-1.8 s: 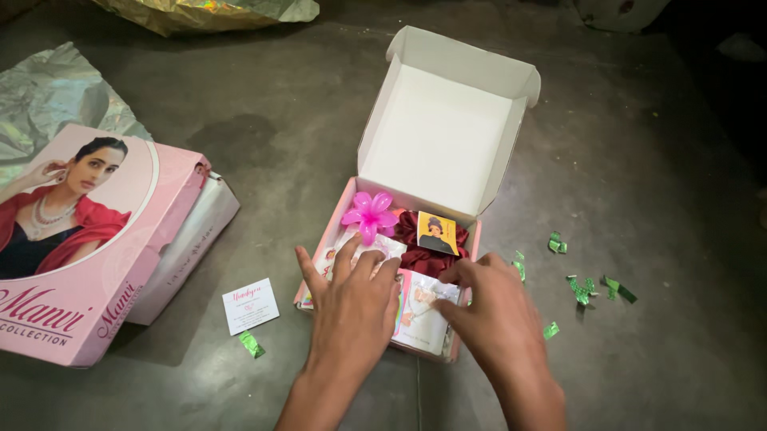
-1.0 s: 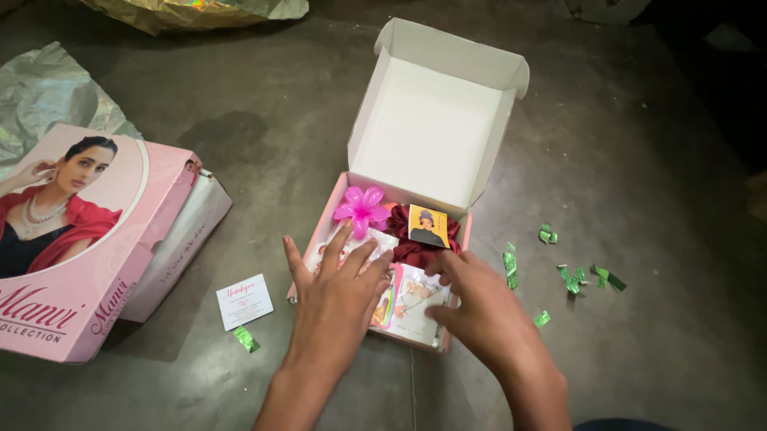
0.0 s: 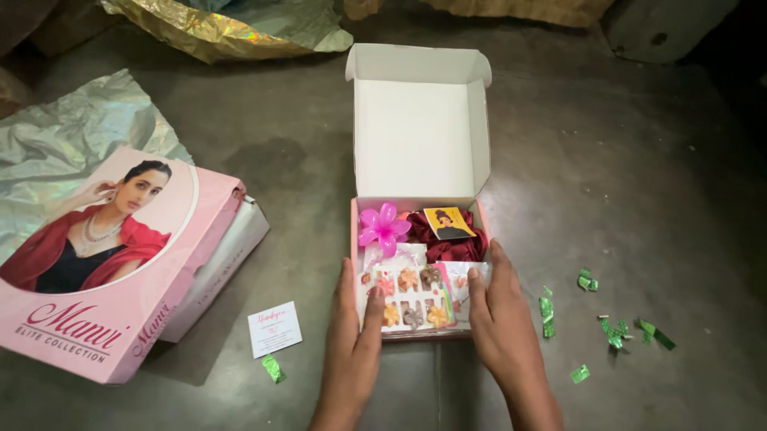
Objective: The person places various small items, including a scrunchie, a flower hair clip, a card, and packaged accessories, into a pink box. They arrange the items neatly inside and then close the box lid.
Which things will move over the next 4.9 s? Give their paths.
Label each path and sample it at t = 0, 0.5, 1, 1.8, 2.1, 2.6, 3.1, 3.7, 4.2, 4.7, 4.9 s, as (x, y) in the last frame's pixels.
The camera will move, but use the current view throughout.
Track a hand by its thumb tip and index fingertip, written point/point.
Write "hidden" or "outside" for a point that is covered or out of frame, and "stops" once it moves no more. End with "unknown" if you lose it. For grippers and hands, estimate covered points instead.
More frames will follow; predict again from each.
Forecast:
small white thank-you card: (274, 329) (278, 322) (279, 320) (279, 310) (281, 310) (311, 275) (348, 268) (363, 252) (372, 244) (406, 239) (404, 242)
left hand: (375, 297)/(349, 264) (280, 362)/(268, 292) (284, 345)/(273, 298) (295, 331)/(271, 282) (295, 331)/(269, 286) (318, 300)/(309, 248) (343, 301)/(318, 222) (338, 267)/(336, 239) (353, 268)/(357, 236) (354, 274)/(361, 240) (356, 272)/(363, 239)
right hand: (475, 272)/(497, 243) (481, 241)/(484, 206) (448, 269)/(454, 230) (347, 282)/(344, 253) (354, 277)/(350, 248) (363, 263)/(366, 234) (370, 269)/(364, 257) (371, 279)/(380, 247) (378, 275)/(377, 250) (419, 261)/(417, 242) (409, 272)/(413, 249)

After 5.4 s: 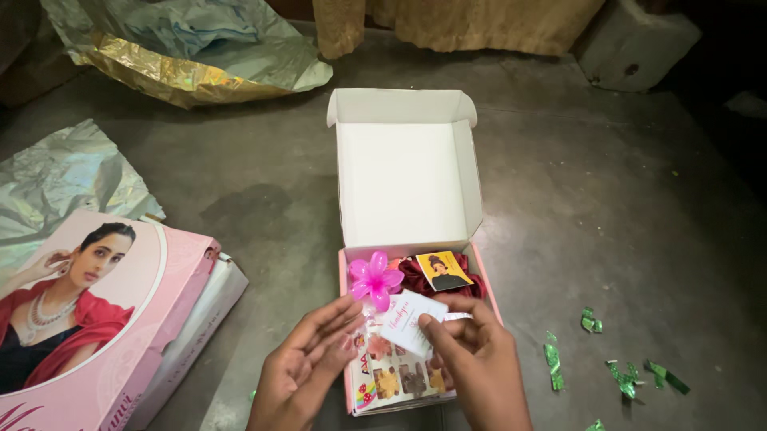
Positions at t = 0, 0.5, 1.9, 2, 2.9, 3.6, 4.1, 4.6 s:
small white thank-you card: (415, 322) (407, 316) (388, 315) (387, 314) (378, 314) (384, 322) stops
left hand: (344, 344)/(348, 299) (364, 362)/(367, 323) (371, 365)/(362, 318) (372, 365)/(362, 324) (374, 366)/(363, 342) (352, 336)/(336, 321) (335, 206)/(352, 207) (334, 212)/(371, 221)
right hand: (429, 326)/(437, 311) (430, 324)/(421, 316) (398, 327)/(407, 310) (403, 330)/(407, 311) (385, 331)/(402, 301) (439, 284)/(451, 261) (511, 175)/(493, 193) (540, 180)/(475, 202)

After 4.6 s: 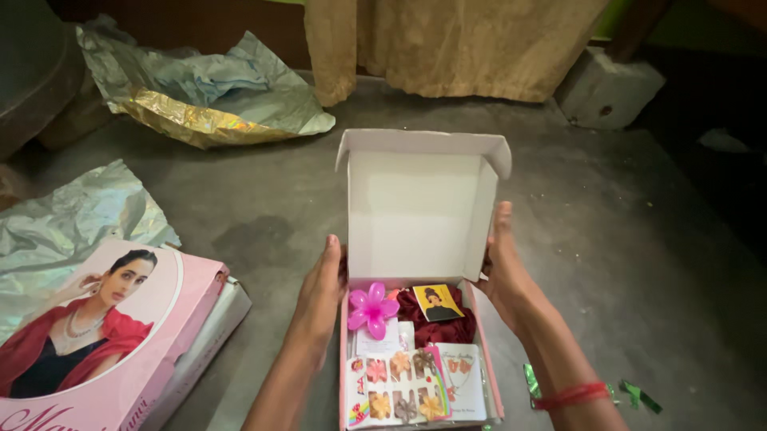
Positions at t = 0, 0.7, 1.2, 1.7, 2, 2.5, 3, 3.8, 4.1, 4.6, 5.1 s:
pink cardboard box with hinged lid: (413, 287) (432, 328) (442, 355) (440, 360) (437, 359) (435, 360) (429, 361) (429, 367) (427, 367) (423, 364) (433, 354)
left hand: (330, 241)/(364, 248) (330, 270)/(352, 277) (348, 295)/(352, 297) (346, 313)/(357, 293) (349, 315)/(359, 287) (351, 321)/(359, 286) (356, 329)/(362, 292) (361, 337)/(379, 291) (368, 336)/(388, 294) (348, 393)/(345, 372) (316, 325)/(342, 308)
right hand: (507, 209)/(457, 230) (512, 267)/(480, 259) (499, 289)/(503, 307) (486, 301)/(468, 302) (491, 308)/(463, 300) (486, 311)/(462, 295) (484, 320)/(465, 304) (479, 324)/(460, 307) (475, 321)/(459, 311) (510, 342)/(493, 335) (589, 293)/(525, 309)

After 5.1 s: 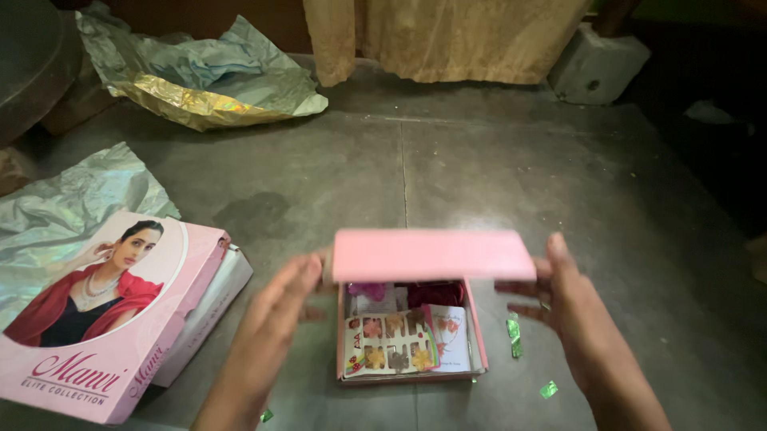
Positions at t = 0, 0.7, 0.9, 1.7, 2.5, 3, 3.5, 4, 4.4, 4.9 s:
pink cardboard box with hinged lid: (416, 299) (408, 260) (408, 257) (413, 257) (407, 256) (405, 253) stops
pack of mini flower hair clips: (389, 344) (389, 344) (389, 344) (389, 344) (389, 344) (389, 344) (408, 339) (411, 337) (404, 337) (402, 337)
left hand: (308, 271)/(333, 262) (377, 245)/(338, 191) (372, 267)/(335, 217) (383, 284)/(339, 236) (388, 294)/(337, 247) (385, 295)/(337, 254) (382, 339)/(375, 304) (380, 331)/(375, 306) (377, 370)/(370, 313) (375, 381)/(374, 325)
right hand: (558, 240)/(504, 264) (481, 228)/(475, 201) (467, 258)/(475, 226) (424, 301)/(428, 279) (433, 289)/(428, 268) (439, 292)/(433, 262) (418, 348)/(416, 298) (419, 348)/(435, 297) (451, 360)/(449, 314) (451, 361)/(429, 312)

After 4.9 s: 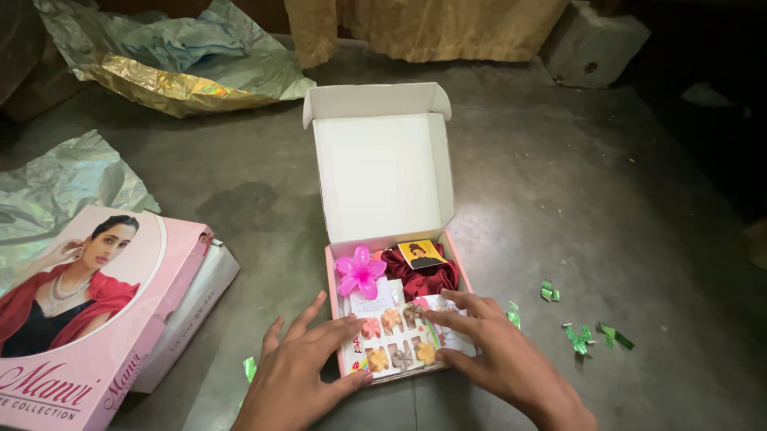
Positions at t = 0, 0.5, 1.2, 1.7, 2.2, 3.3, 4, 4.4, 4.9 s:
pink cardboard box with hinged lid: (389, 245) (389, 245) (389, 245) (389, 245) (389, 245) (389, 259) (362, 296) (357, 298) (357, 307)
pack of mini flower hair clips: (391, 340) (389, 342) (393, 334) (364, 347) (364, 347) (364, 347) (364, 347) hidden hidden
left hand: (364, 381)/(362, 321) (362, 379)/(360, 323) (384, 357)/(364, 300) (352, 307)/(305, 257) (260, 170)/(296, 171) (296, 193)/(332, 210) (251, 251)/(295, 250) (293, 283)/(292, 272) (308, 341)/(288, 317)
right hand: (443, 357)/(420, 307) (436, 359)/(419, 313) (446, 341)/(442, 306) (496, 267)/(491, 250) (496, 100)/(451, 126) (509, 165)/(455, 204) (452, 235)/(420, 246) (425, 275)/(423, 271) (421, 292)/(433, 281)

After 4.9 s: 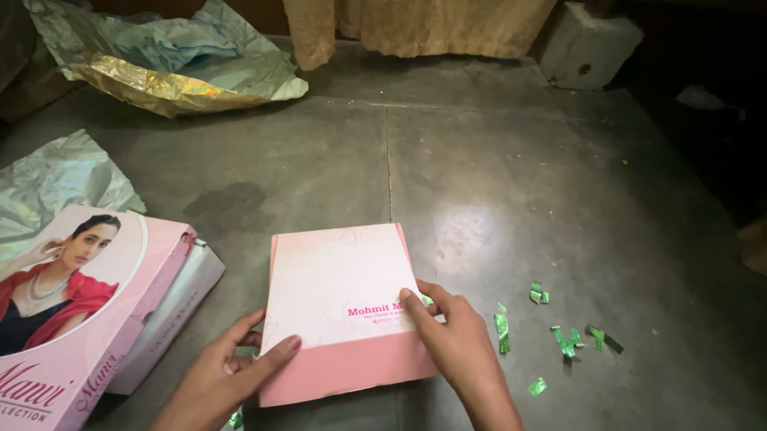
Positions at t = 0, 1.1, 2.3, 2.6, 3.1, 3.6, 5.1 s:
pink cardboard box with hinged lid: (343, 309) (347, 297) (352, 298) (351, 298) (350, 297) (351, 297) (348, 287)
left hand: (290, 343)/(274, 318) (306, 362)/(262, 340) (286, 391)/(280, 361) (287, 390)/(279, 358) (292, 388)/(266, 323) (299, 388)/(282, 313) (304, 369)/(299, 318)
right hand: (405, 294)/(419, 283) (405, 350)/(438, 314) (414, 370)/(423, 345) (414, 368)/(431, 347) (411, 367)/(433, 305) (408, 371)/(420, 298) (403, 348)/(421, 300)

